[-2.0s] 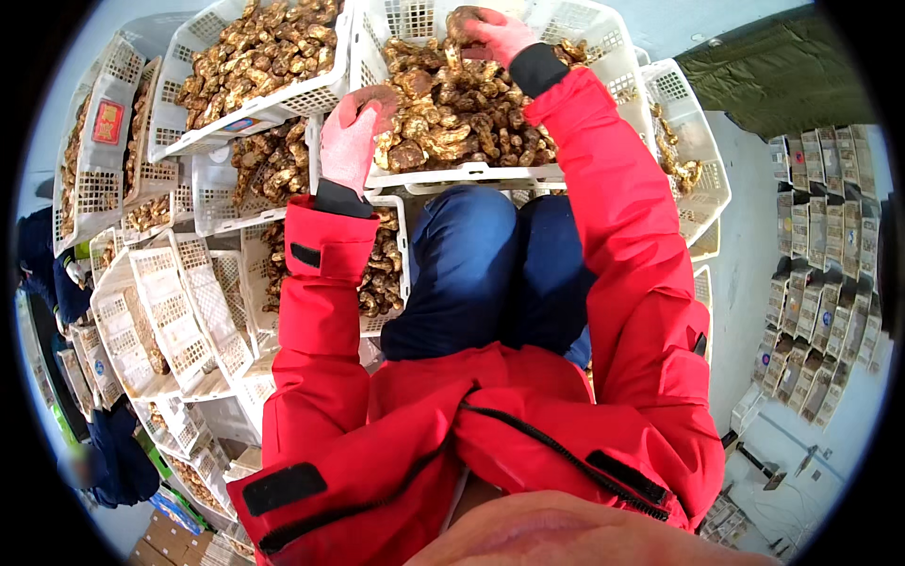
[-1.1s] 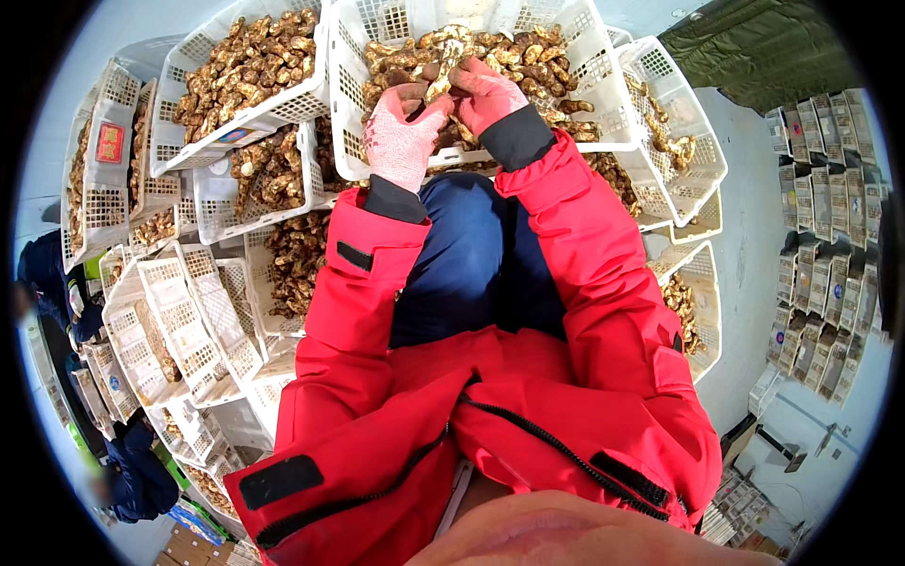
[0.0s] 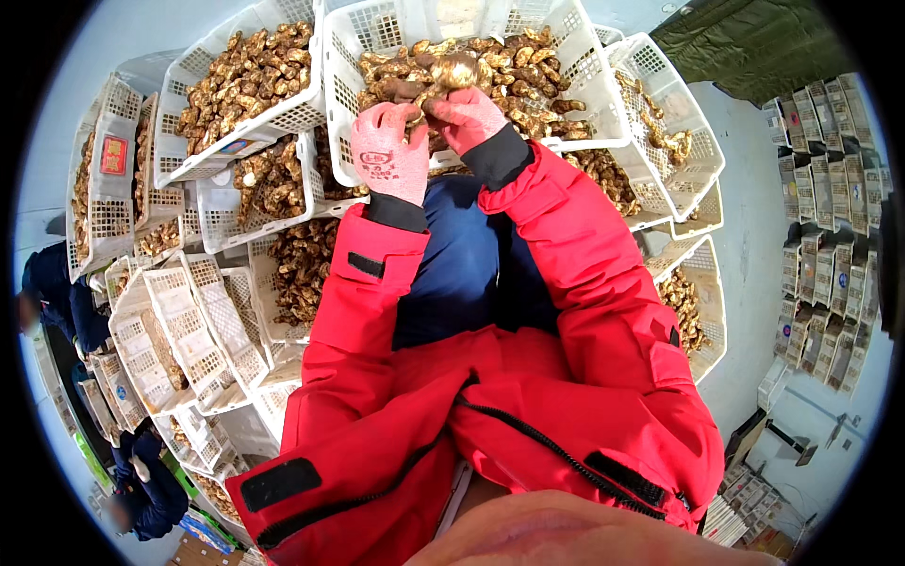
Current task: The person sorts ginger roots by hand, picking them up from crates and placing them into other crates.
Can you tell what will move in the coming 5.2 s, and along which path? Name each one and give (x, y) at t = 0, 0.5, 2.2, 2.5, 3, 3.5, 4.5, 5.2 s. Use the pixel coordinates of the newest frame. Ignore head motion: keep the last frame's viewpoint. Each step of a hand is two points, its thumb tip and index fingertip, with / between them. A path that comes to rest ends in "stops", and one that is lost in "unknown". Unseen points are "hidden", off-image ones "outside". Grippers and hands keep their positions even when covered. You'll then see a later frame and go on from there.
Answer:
long pale ginger root with a round brown head: (444, 78) (412, 105) (395, 113) hidden hidden hidden hidden hidden
left hand: (417, 125)/(408, 111) (420, 137)/(405, 126) (362, 111)/(375, 103) (358, 113)/(376, 108) (360, 115)/(380, 117) (396, 124)/(392, 139) (399, 120)/(395, 128) (390, 95)/(430, 103)
right hand: (436, 105)/(430, 89) (422, 120)/(410, 79) (428, 113)/(422, 90) (440, 91)/(438, 72) (413, 123)/(408, 109) (528, 52)/(520, 50) (525, 39)/(523, 30) (433, 93)/(415, 55)

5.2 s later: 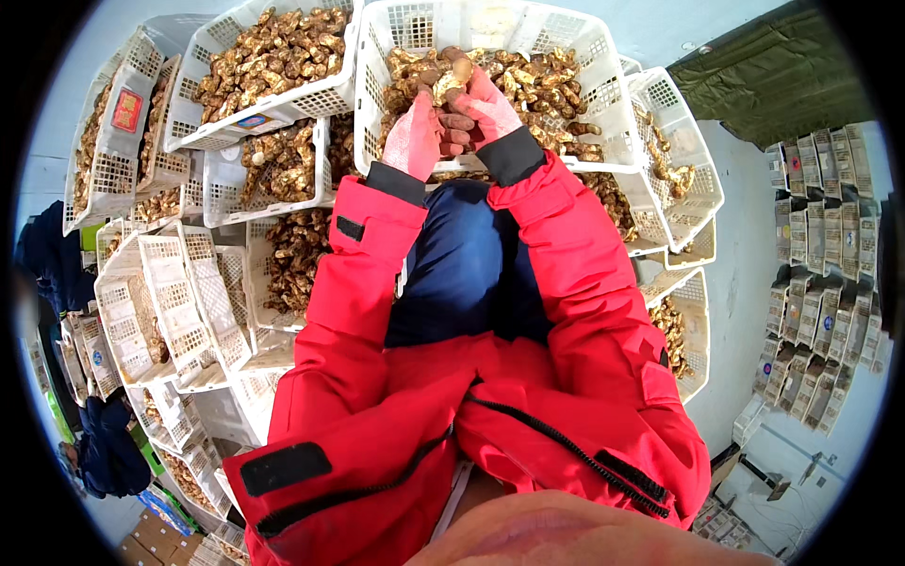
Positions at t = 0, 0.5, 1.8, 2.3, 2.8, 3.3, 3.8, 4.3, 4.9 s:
stubby ginger root with a brown cap: (451, 79) (430, 86) hidden hidden hidden hidden hidden hidden hidden
thick pale ginger root: hidden hidden (480, 77) (466, 94) (424, 91) (361, 94) (304, 103) hidden hidden
left hand: (421, 93)/(458, 107) (409, 99)/(444, 111) (398, 104)/(415, 121) (417, 110)/(426, 116) (398, 114)/(409, 109) (360, 105)/(367, 106) (311, 121)/(293, 109) (327, 125)/(332, 113) (394, 115)/(404, 112)
right hand: (466, 97)/(452, 59) (453, 96)/(449, 96) (507, 77)/(488, 54) (476, 96)/(469, 61) (449, 91)/(442, 61) (538, 135)/(537, 113) (537, 137)/(536, 116) (431, 150)/(425, 123) (432, 124)/(421, 92)

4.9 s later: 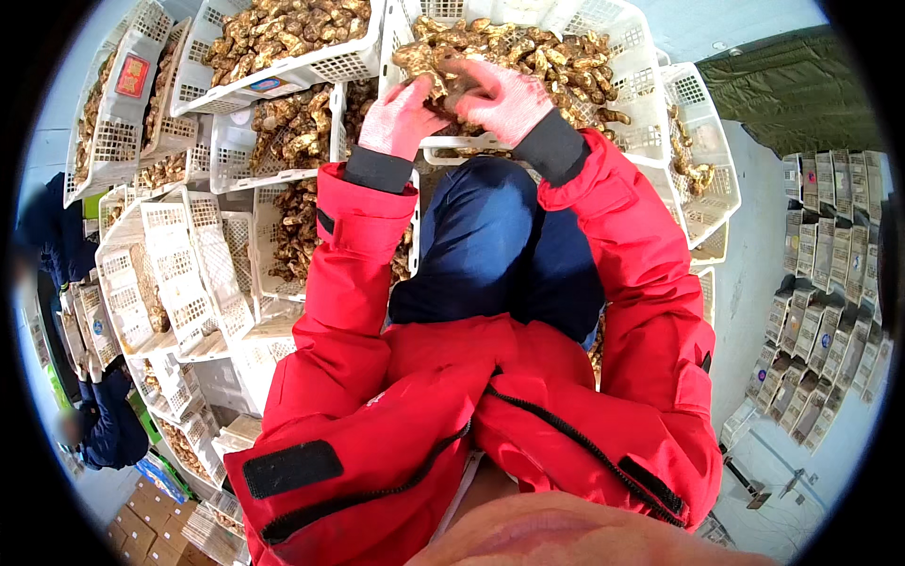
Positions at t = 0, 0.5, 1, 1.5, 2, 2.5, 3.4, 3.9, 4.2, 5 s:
curved brown ginger root: (443, 88) (311, 97) hidden hidden hidden hidden hidden hidden hidden hidden
plump cream ginger root: hidden hidden (504, 69) (469, 87) (437, 111) (438, 109) hidden hidden hidden hidden
left hand: (425, 84)/(435, 81) (298, 107)/(318, 93) (417, 101)/(404, 86) (469, 110)/(447, 77) (446, 123)/(422, 101) (449, 121)/(425, 100) (484, 98)/(464, 77) (469, 86)/(494, 109) (470, 88)/(497, 97) (438, 88)/(461, 98)
right hand: (466, 96)/(456, 62) (489, 107)/(483, 85) (538, 54)/(507, 52) (511, 69)/(489, 49) (525, 80)/(520, 72) (499, 92)/(494, 78) (513, 68)/(507, 38) (512, 92)/(496, 41) (501, 87)/(505, 42) (520, 79)/(533, 51)

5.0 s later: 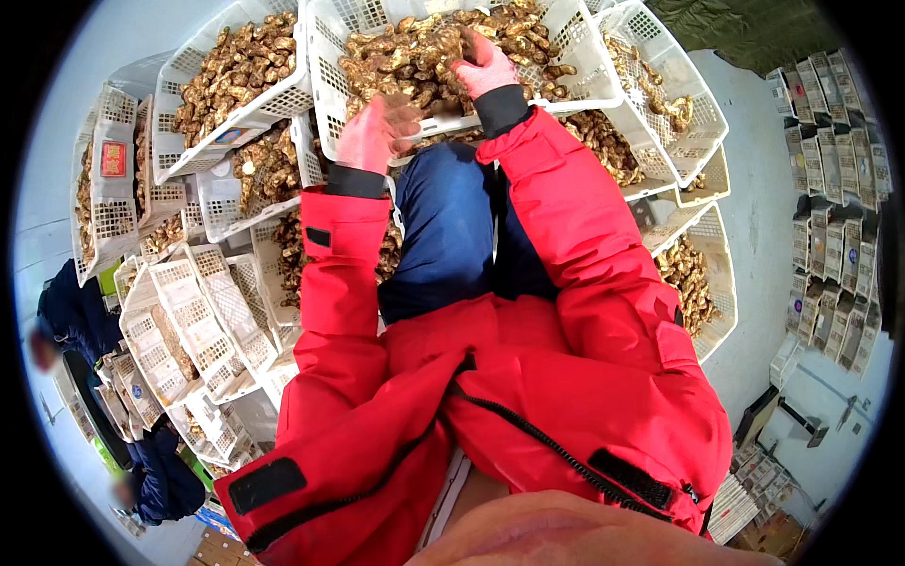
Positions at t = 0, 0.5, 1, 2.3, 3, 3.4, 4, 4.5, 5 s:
large white plastic crate of ginger: (455, 54) (455, 54) (455, 54) (441, 63) (428, 54) stops
bulbous golden ginger root: hidden hidden hidden hidden (431, 86) (388, 96) (380, 112) hidden hidden
left hand: (365, 99)/(392, 101) (352, 120)/(352, 108) (379, 108)/(375, 119) (326, 144)/(314, 124) (407, 65)/(423, 59) (367, 73)/(389, 64) (334, 92)/(379, 80) (402, 69)/(408, 58) (381, 64)/(396, 61)
right hand: (442, 65)/(449, 34) (511, 44)/(505, 22) (533, 42)/(530, 26) (595, 67)/(604, 51) (470, 53)/(450, 27) (480, 57)/(458, 38) (476, 90)/(476, 76) (438, 67)/(432, 40) (474, 90)/(471, 83)

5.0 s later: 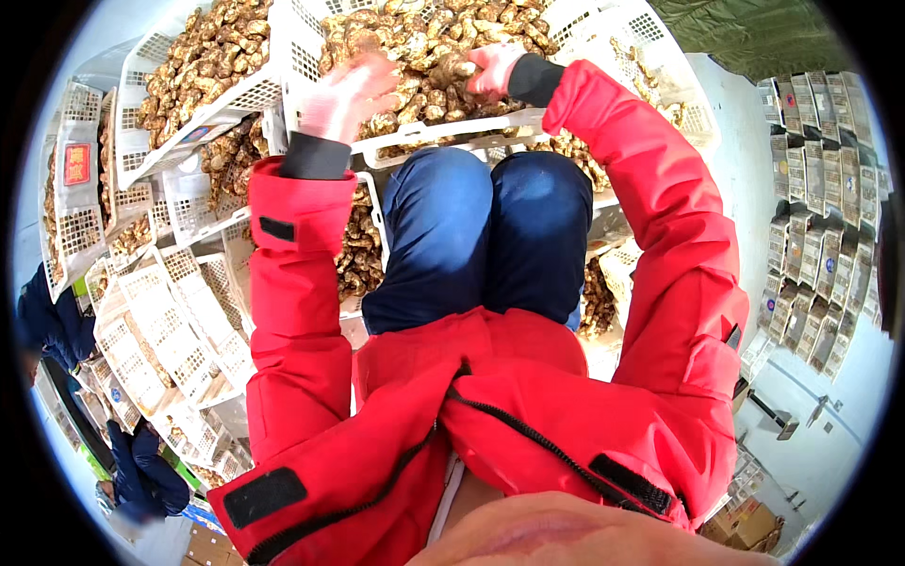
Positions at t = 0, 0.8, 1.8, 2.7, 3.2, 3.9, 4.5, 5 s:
left hand: (369, 60)/(386, 55) (328, 70)/(337, 44) (356, 65)/(374, 57) (225, 150)/(238, 128) (350, 101)/(370, 92) (397, 74)/(421, 74) (213, 159)/(235, 148) (395, 75)/(392, 35)
right hand: (468, 89)/(464, 79) (490, 89)/(495, 74) (489, 93)/(490, 78) (500, 86)/(492, 56) unknown

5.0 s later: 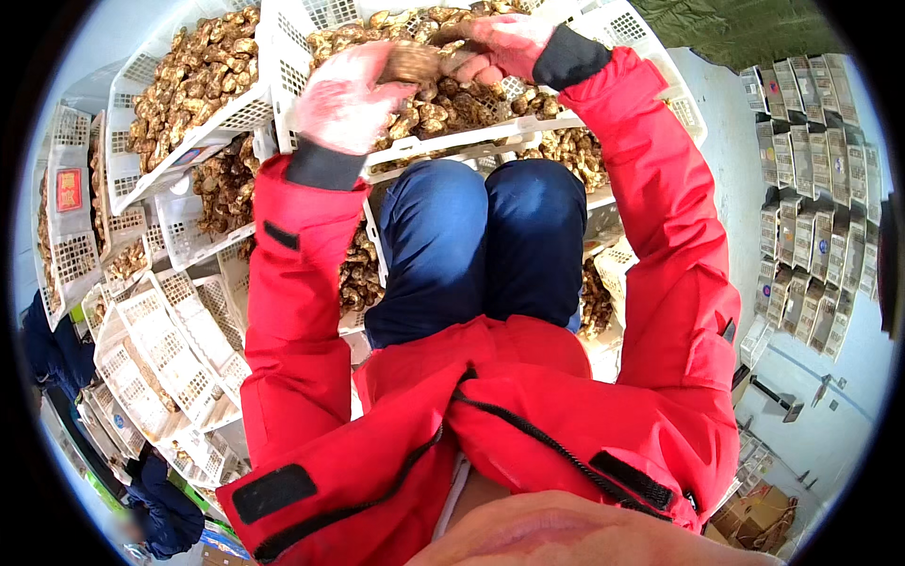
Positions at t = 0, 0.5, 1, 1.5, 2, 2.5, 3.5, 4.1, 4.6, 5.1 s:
curved golden ginger root: hidden hidden (387, 73) (379, 70) (394, 93) hidden hidden hidden hidden hidden
small pale ginger root: hidden hidden hidden hidden hidden hidden (384, 96) (449, 68) hidden hidden
left hand: (392, 87)/(388, 46) (250, 128)/(251, 114) (383, 79)/(391, 77) (391, 88)/(379, 77) (366, 109)/(390, 103) (264, 231)/(263, 219) (358, 85)/(387, 78) (371, 89)/(424, 98) (298, 110)/(337, 97) (321, 119)/(362, 106)
right hand: (473, 44)/(453, 46) (502, 72)/(500, 65) (493, 48)/(464, 29) (447, 61)/(423, 39) (405, 95)/(385, 63) (464, 55)/(478, 48) (472, 56)/(449, 32) (471, 64)/(450, 45) (603, 232)/(602, 214) (510, 89)/(503, 67)

